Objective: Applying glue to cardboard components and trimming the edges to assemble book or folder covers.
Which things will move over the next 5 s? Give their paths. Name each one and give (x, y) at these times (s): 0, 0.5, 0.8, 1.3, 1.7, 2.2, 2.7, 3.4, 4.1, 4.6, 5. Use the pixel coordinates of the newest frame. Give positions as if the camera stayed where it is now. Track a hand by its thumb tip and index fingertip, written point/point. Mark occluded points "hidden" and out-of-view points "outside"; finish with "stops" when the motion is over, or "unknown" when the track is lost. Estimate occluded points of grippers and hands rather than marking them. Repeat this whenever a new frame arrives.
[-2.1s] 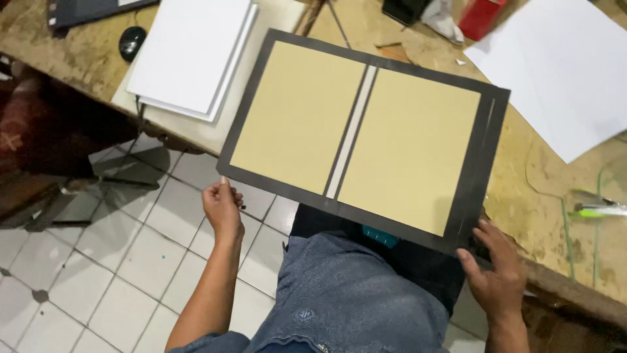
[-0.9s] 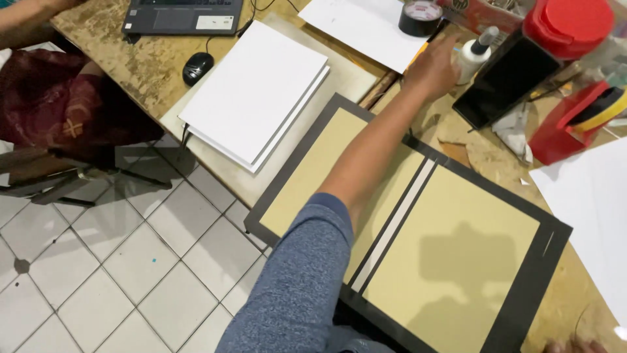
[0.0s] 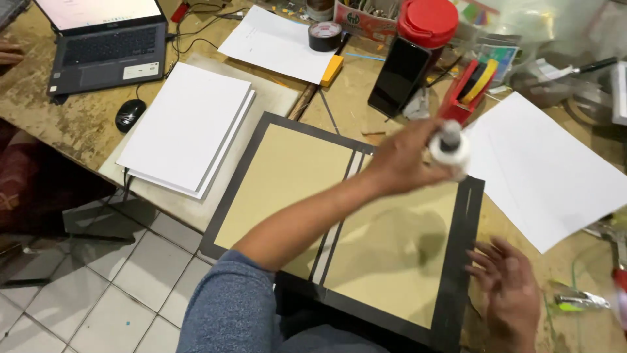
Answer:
white glue bottle with black nozzle: (450, 154) (520, 293) (515, 273) (523, 279) (552, 240) (515, 178) (509, 168) (509, 168) (509, 169) (508, 170) (505, 179)
small clear glue bottle cap: (451, 131) (474, 209) (490, 262) (324, 93) (356, 109) stops
left hand: (457, 174)/(449, 129) (500, 296)/(518, 290) (491, 268)/(451, 276) (343, 104)/(345, 101) (409, 223)/(415, 195) (422, 269)/(425, 232) stops
right hand: (517, 258)/(497, 241) (555, 299)/(518, 280) (551, 286)/(521, 259) (553, 283)/(505, 257) (583, 245)/(561, 227) (517, 171)/(523, 167) (508, 161)/(514, 158) (509, 161)/(514, 160) (508, 161)/(512, 161) (505, 162)/(511, 162) (502, 170)/(510, 169)

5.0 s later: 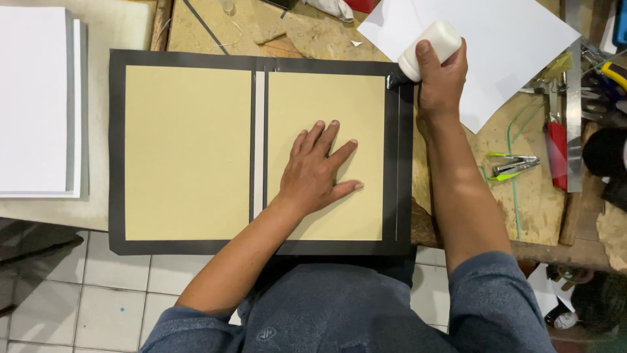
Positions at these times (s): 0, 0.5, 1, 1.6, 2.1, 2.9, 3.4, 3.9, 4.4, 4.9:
white glue bottle with black nozzle: (427, 53) (423, 91) (419, 139) (421, 203) (422, 236) (453, 60) (451, 44) (446, 41) (444, 58) (441, 102)
right hand: (421, 43)/(432, 38) (416, 81)/(426, 74) (398, 133)/(419, 127) (409, 203)/(428, 183) (412, 238)/(429, 214) (453, 42)/(456, 48) (447, 37)/(454, 33) (441, 31)/(453, 24) (438, 47)/(449, 42) (434, 93)/(445, 86)

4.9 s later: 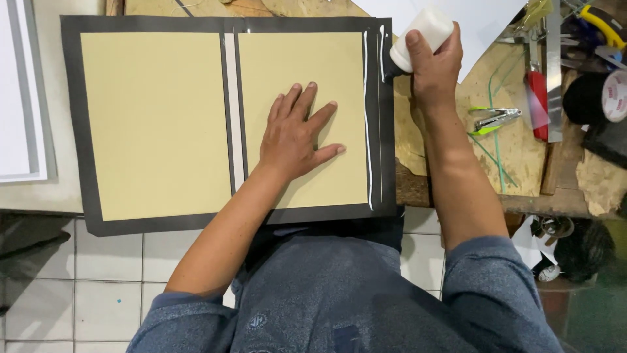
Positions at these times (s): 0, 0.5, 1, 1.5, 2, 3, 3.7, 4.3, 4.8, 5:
white glue bottle with black nozzle: (419, 42) (415, 102) (420, 157) (424, 190) (568, 104) (531, 77) stops
crumpled white cloth: outside outside outside outside outside outside outside (482, 140) (464, 204) (461, 212)
left hand: (341, 147)/(332, 104) (341, 149)/(331, 105) (338, 148)/(331, 107) (339, 148)/(331, 107) (340, 148)/(330, 105) (337, 150)/(328, 107) outside (477, 117)/(492, 72) (279, 37)/(273, 2) (168, 85)/(163, 70)
right hand: (411, 33)/(424, 28) (405, 101)/(423, 79) (409, 160)/(426, 143) (416, 197)/(431, 171) (605, 118)/(561, 85) (502, 132)/(534, 114) (463, 153)/(474, 142) (469, 103)/(485, 76) (503, 175)/(510, 152) (473, 216)/(476, 190)

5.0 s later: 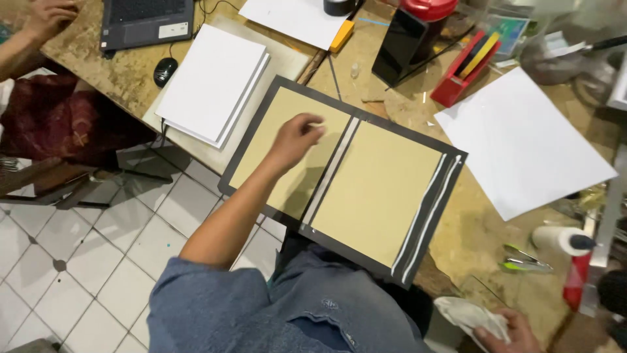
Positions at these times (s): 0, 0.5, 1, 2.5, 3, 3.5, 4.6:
black book cover with two yellow boards: (332, 171) (332, 171) (341, 165) (352, 112) hidden hidden outside
crumpled white cloth: (472, 319) outside outside outside outside outside outside
left hand: (322, 132)/(322, 122) (292, 264)/(294, 257) (224, 182)/(227, 186) outside unknown
right hand: (484, 333)/(497, 312) (568, 345)/(556, 321) outside outside outside outside outside

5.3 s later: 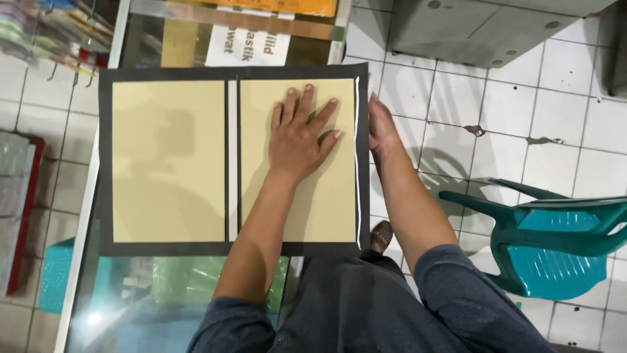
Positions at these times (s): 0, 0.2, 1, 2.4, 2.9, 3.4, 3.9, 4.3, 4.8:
crumpled white cloth: hidden hidden (365, 183) (361, 128) (356, 117) (360, 225) (363, 232) (363, 143) (359, 92)
left hand: (339, 132)/(336, 103) (338, 133)/(334, 103) (338, 129)/(329, 100) (327, 129)/(326, 94) (327, 127)/(328, 93) (326, 125)/(340, 108) (327, 127)/(338, 105) (330, 126)/(332, 98) (329, 125)/(334, 100)
right hand: (365, 97)/(357, 94) (366, 112)/(359, 109) (363, 169)/(355, 168) (359, 109)/(355, 113) (359, 94)/(354, 102) (359, 207)/(362, 225) (361, 218)/(365, 232) (360, 128)/(355, 136) (355, 68)/(353, 77)

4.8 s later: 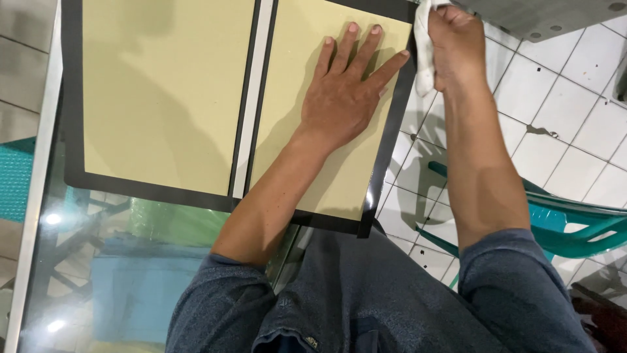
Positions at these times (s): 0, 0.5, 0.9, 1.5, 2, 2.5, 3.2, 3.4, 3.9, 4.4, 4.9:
crumpled white cloth: (424, 47) (395, 158) (396, 144) (397, 148) (395, 154) (401, 104) (395, 137) (416, 50) (368, 230) (404, 95) (466, 56)
left hand: (383, 85)/(401, 53) (380, 84)/(389, 43) (381, 82)/(393, 44) (379, 81)/(394, 46) (379, 86)/(391, 44) (381, 86)/(399, 56) (380, 86)/(383, 41) (378, 91)/(384, 46) (379, 81)/(382, 40) (379, 87)/(386, 46) (384, 109)/(373, 69)
right hand: (431, 12)/(424, 24) (399, 132)/(394, 146) (403, 126)/(392, 130) (398, 133)/(390, 145) (398, 135)/(391, 144) (410, 80)/(401, 101) (401, 117)/(392, 124) (425, 19)/(415, 32) (368, 215)/(369, 232) (413, 70)/(402, 84) (496, 53)/(482, 59)

